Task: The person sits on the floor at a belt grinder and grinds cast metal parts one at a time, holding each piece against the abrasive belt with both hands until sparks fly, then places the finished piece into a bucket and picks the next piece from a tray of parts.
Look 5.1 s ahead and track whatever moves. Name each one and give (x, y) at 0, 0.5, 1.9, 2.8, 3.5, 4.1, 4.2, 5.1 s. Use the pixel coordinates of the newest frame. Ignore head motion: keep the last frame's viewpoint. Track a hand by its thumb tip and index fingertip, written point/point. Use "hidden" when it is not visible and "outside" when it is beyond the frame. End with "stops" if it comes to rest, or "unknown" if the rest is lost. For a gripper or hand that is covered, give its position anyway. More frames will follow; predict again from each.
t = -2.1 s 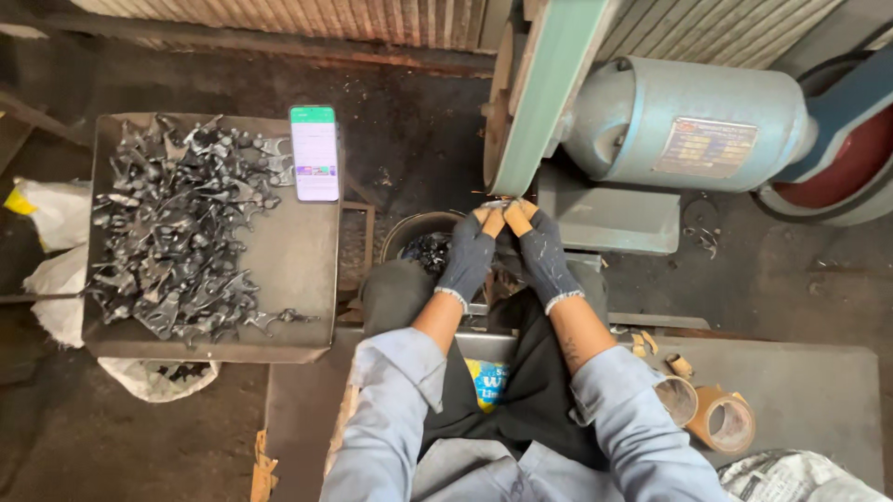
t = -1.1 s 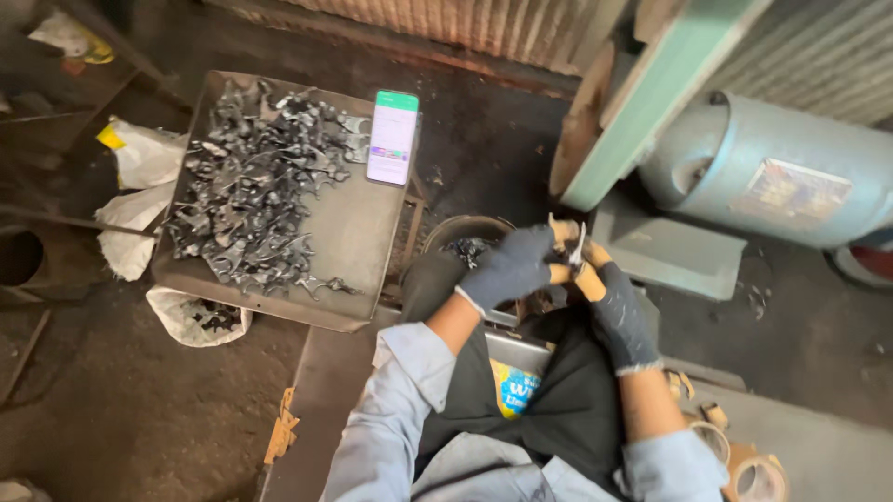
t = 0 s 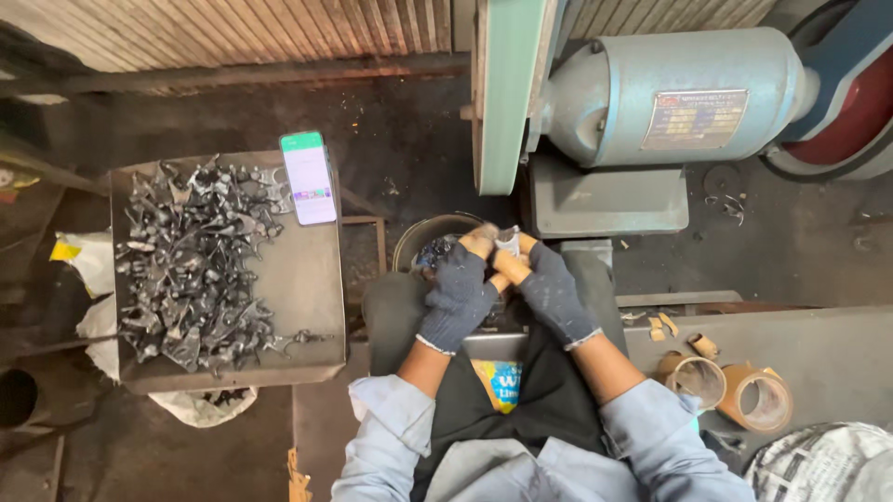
forked cast metal part: (508, 241) (500, 213) (526, 198) hidden hidden hidden hidden hidden
forked cast metal part: (308, 337) (308, 337) (308, 337) hidden (496, 277) (489, 205) (489, 211) (515, 228)
left hand: (506, 273)/(493, 232) (510, 234)/(515, 224) (528, 210)/(533, 219) (331, 323)/(329, 314) (515, 297)/(500, 280) (489, 214)/(485, 210) (491, 219)/(493, 211) (522, 239)/(513, 220)
right hand: (501, 259)/(503, 240) (499, 244)/(491, 225) (543, 189)/(535, 194) (459, 328)/(457, 299) (504, 253)/(498, 265) (490, 213)/(478, 211) (495, 219)/(489, 216) (520, 223)/(525, 202)

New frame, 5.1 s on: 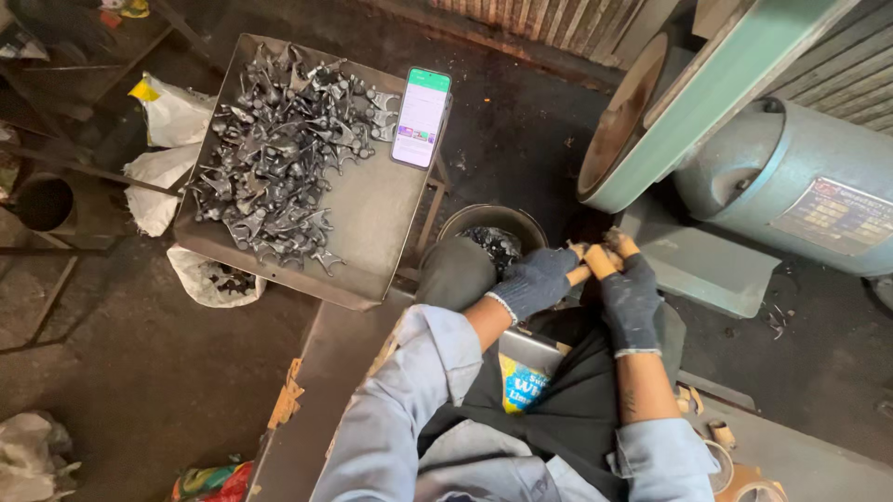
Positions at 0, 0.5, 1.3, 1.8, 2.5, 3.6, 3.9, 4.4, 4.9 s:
forked cast metal part: (593, 250) (583, 236) (577, 216) (591, 216) (532, 290) (576, 264) (580, 212) (608, 225) (595, 252)
left hand: (591, 263)/(587, 242) (578, 249)/(576, 242) (570, 234)/(567, 223) (594, 227)/(587, 220) (417, 144)/(404, 125) (582, 271)/(588, 273) (576, 228)/(579, 222) (609, 235)/(608, 233) (586, 270)/(599, 242)
right hand: (600, 247)/(611, 230) (590, 235)/(578, 234) (582, 218)/(573, 224) (609, 217)/(591, 207) (525, 305)/(534, 286) (590, 274)/(582, 260) (593, 227)/(579, 225) (619, 236)/(602, 235) (584, 266)/(584, 245)

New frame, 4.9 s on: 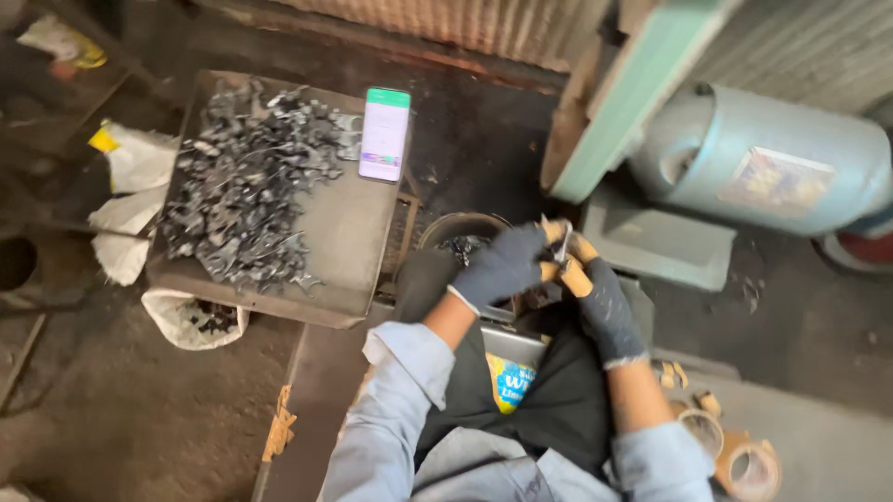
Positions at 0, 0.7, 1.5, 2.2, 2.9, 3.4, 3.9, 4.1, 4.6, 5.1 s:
forked cast metal part: (564, 244) (564, 249) (544, 220) (553, 216) (573, 214) hidden hidden hidden hidden hidden
forked cast metal part: hidden hidden hidden hidden hidden hidden (537, 257) (541, 218) (563, 216) (575, 219)
left hand: (558, 263)/(566, 234) (557, 283)/(557, 242) (553, 233)/(563, 233) (542, 249)/(547, 245) (590, 227)/(587, 228) (326, 234)/(330, 224) (525, 266)/(518, 262) (543, 227)/(531, 234) (557, 224)/(558, 222) (573, 231)/(578, 228)
right hand: (555, 258)/(553, 239) (551, 263)/(553, 241) (538, 236)/(536, 236) (550, 219)/(539, 218) (598, 209)/(590, 206) (489, 303)/(492, 276) (545, 265)/(530, 257) (551, 218)/(531, 230) (571, 225)/(560, 230) (590, 222)/(586, 214)

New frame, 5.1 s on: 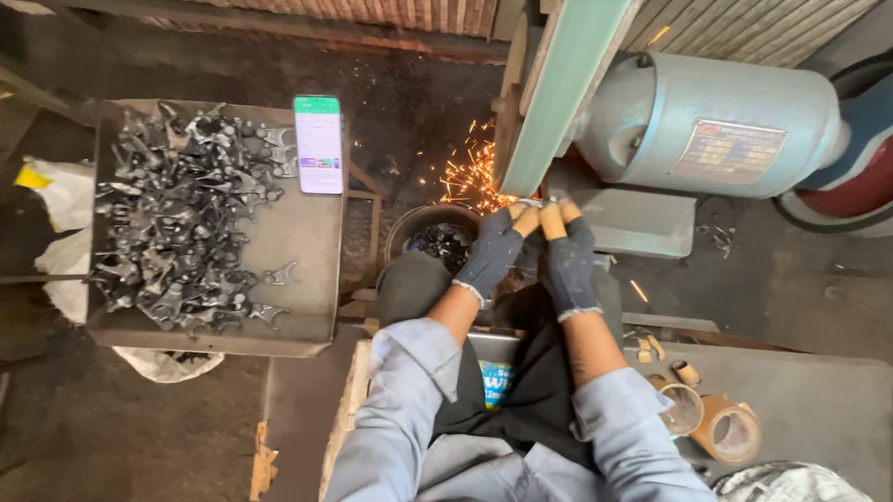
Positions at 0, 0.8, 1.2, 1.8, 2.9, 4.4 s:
forked cast metal part: (534, 204) (516, 204) (512, 204) (508, 202) (502, 207) (510, 227)
left hand: (534, 216)/(540, 211) (511, 226)/(505, 217) (513, 219)/(503, 208) (507, 207)/(505, 203) (509, 226)/(519, 217) (523, 266)/(525, 235)
right hand: (549, 207)/(544, 198) (516, 205)/(513, 209) (525, 212)/(508, 205) (519, 208)/(506, 209) (498, 220)/(497, 219) (517, 237)/(505, 229)

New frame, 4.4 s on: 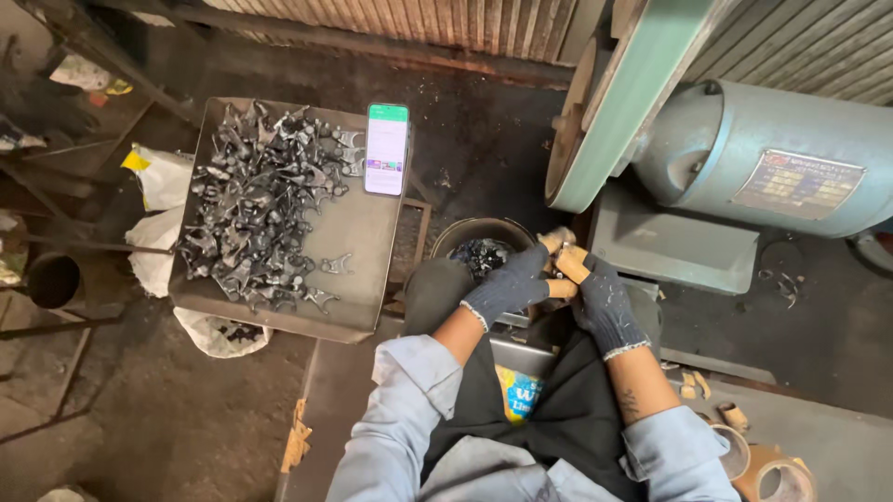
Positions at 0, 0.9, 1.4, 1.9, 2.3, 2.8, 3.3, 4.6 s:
forked cast metal part: (560, 244) (585, 222) hidden hidden hidden hidden hidden hidden
forked cast metal part: (335, 265) (335, 265) (427, 266) (528, 267) (557, 220) (582, 223) (593, 227) (565, 232)
left hand: (569, 284)/(574, 253) (595, 227)/(601, 235) (358, 256)/(356, 257) (535, 270)/(531, 261) (552, 237)/(543, 234) (572, 233)/(572, 233) (584, 242)/(592, 239) (558, 244)/(561, 237)
right hand: (565, 254)/(554, 246) (608, 207)/(597, 220) (540, 282)/(542, 266) (536, 273)/(524, 265) (556, 227)/(547, 228) (586, 230)/(575, 231) (603, 230)/(607, 215) (571, 238)/(563, 230)

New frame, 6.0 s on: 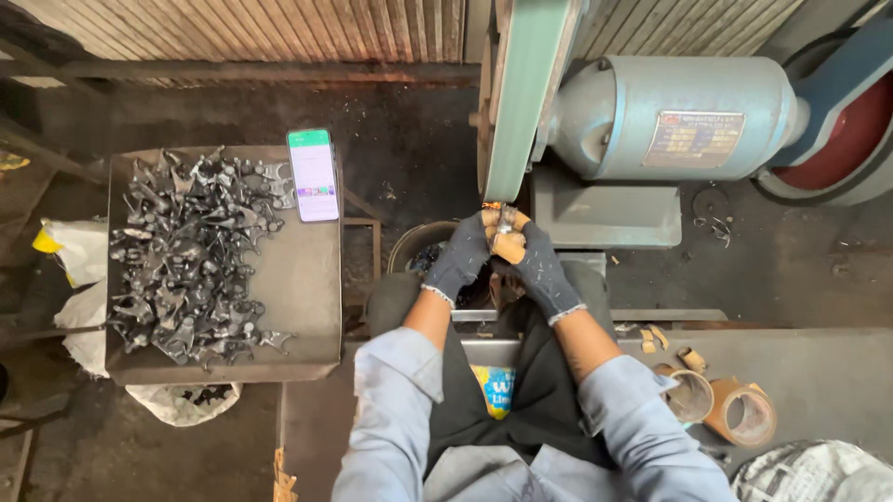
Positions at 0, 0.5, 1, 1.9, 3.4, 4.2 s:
forked cast metal part: (502, 220) (507, 245) (507, 226) (499, 213) hidden hidden
left hand: (509, 233)/(518, 223) (506, 272)/(507, 228) (515, 251)/(516, 234) (506, 252)/(508, 238) (319, 217)/(316, 218) (303, 279)/(303, 269)
right hand: (499, 240)/(494, 222) (504, 265)/(505, 239) (503, 258)/(493, 239) (498, 225)/(486, 227) (459, 313)/(465, 283) (459, 317)/(465, 285)

